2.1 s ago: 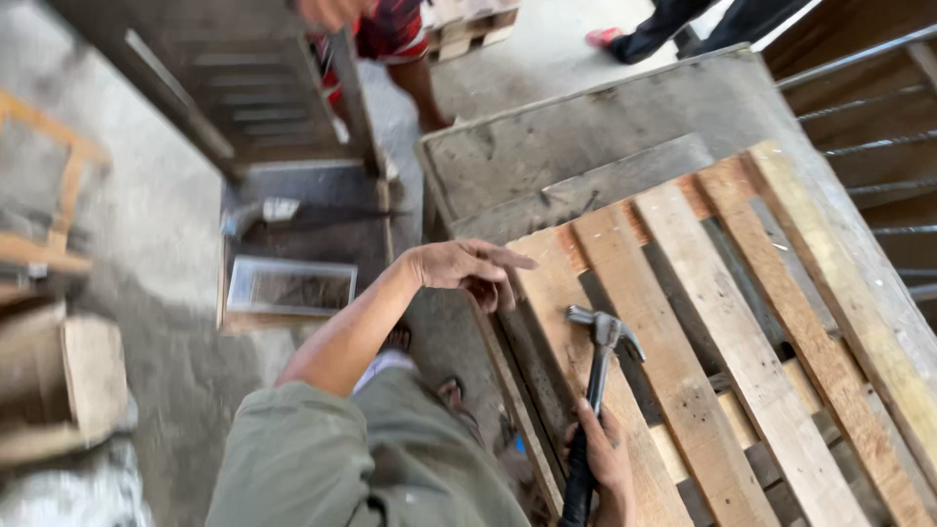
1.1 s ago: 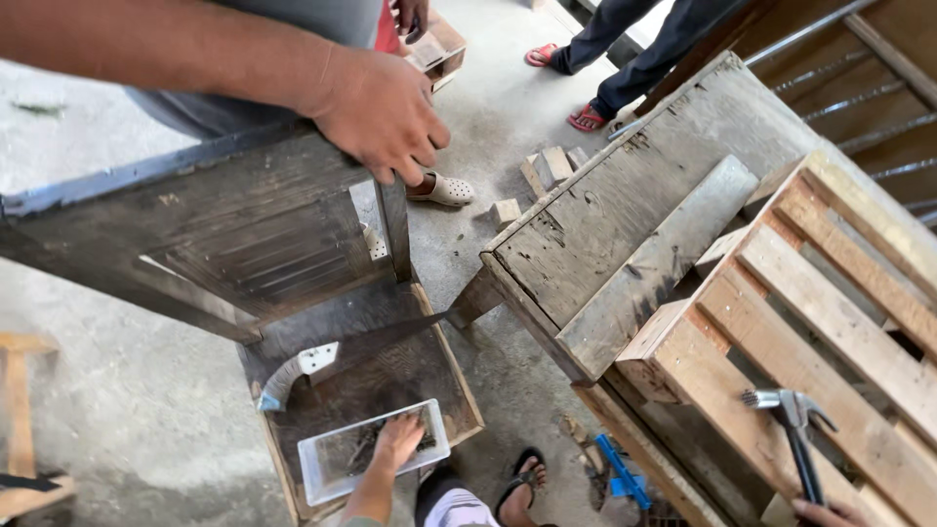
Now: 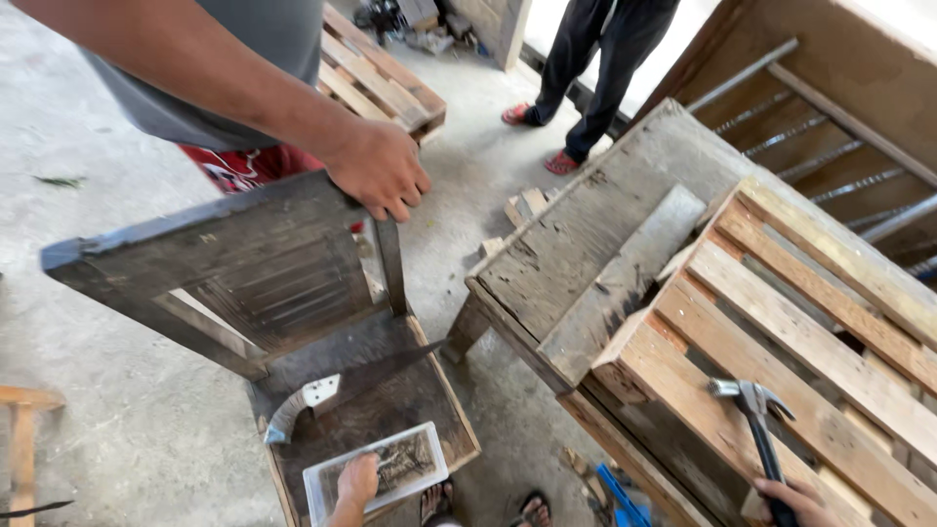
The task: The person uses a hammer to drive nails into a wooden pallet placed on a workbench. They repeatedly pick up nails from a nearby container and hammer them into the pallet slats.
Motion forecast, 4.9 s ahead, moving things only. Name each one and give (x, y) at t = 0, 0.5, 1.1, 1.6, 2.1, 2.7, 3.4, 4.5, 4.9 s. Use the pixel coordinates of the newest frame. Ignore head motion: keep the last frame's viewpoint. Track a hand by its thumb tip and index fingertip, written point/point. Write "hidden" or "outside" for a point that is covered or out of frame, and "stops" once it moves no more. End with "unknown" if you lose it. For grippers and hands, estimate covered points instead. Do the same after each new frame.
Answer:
claw hammer with black handle: (763, 444) (755, 437) (767, 444) (743, 438) outside outside outside outside outside
wooden slatted pallet: (834, 359) (834, 359) (834, 359) (834, 359) (834, 359) (834, 359) (834, 359) (800, 442) (780, 447)
small bunch of nails: hidden hidden hidden (417, 438) outside outside outside (738, 445) (736, 416)
left hand: (374, 451)/(380, 450) (362, 438)/(367, 460) (372, 435)/(371, 442) (426, 428)/(431, 438) outside outside outside (733, 415)/(717, 413) (739, 422)/(728, 421)
right hand: (746, 468)/(749, 477) (738, 465)/(739, 474) (753, 472)/(758, 481) (728, 463)/(729, 471) outside outside outside outside outside

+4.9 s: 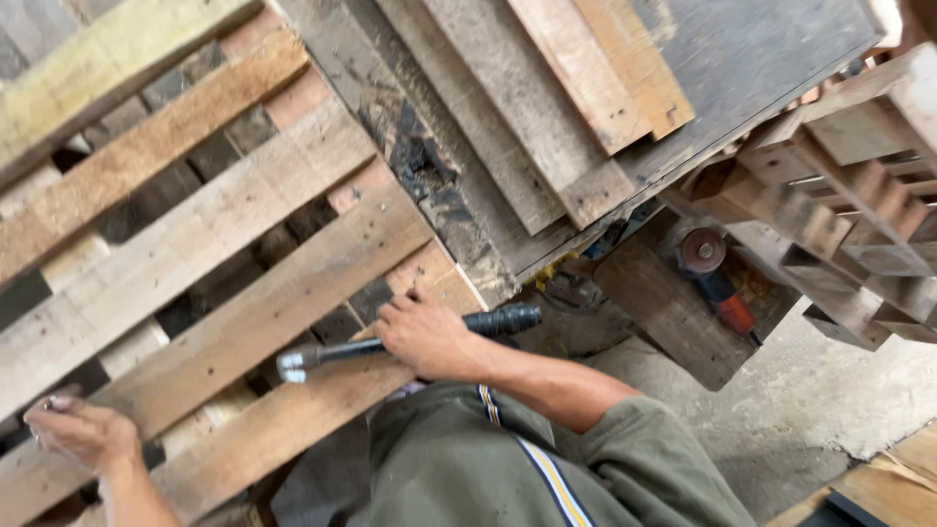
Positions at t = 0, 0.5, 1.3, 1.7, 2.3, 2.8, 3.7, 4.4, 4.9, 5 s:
claw hammer with black handle: (384, 343) (369, 328) (343, 327) (317, 325) (334, 344) (351, 356) (343, 340) (328, 390) (324, 460) (324, 458)
wooden slatted pallet: (146, 271) outside (88, 382) (96, 419) (81, 452) outside (44, 443) outside stops
small bunch of nails: (47, 407) outside hidden hidden hidden hidden hidden outside outside outside
left hand: (51, 413)/(63, 408) outside (140, 399)/(148, 386) (158, 411)/(166, 399) (168, 414)/(178, 404) (139, 356)/(151, 350) (164, 384)/(177, 381) (212, 526)/(218, 524) outside outside
right hand: (399, 344)/(387, 333) (372, 348)/(359, 313) (359, 351)/(341, 316) (350, 359)/(341, 326) (354, 372)/(338, 335) (358, 384)/(352, 349) (357, 371)/(352, 336) (348, 408)/(347, 398) (334, 476)/(346, 467) (335, 479)/(350, 462)

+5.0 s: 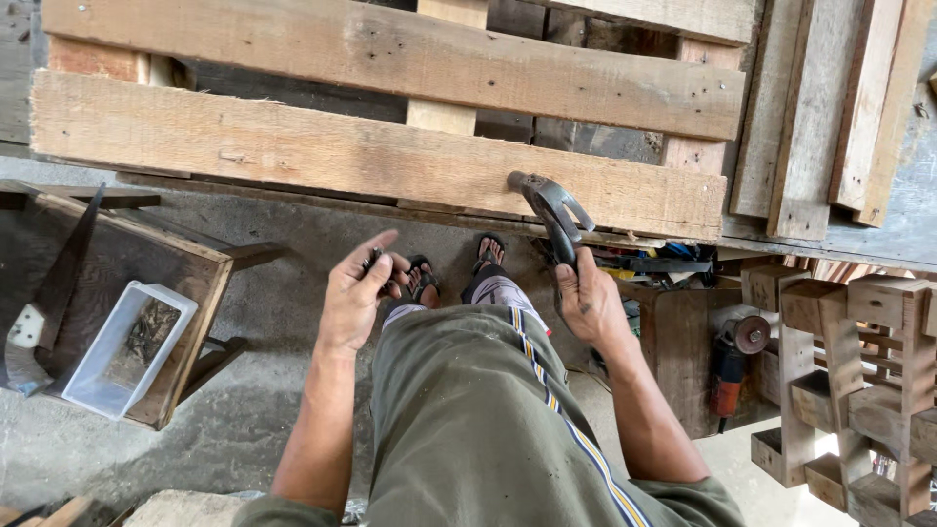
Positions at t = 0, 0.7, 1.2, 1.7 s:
small bunch of nails: (373, 262) (376, 162) (348, 218) (350, 243)
left hand: (384, 256)/(392, 236) (383, 167)/(387, 161) (340, 209)/(347, 206) (349, 234)/(342, 211)

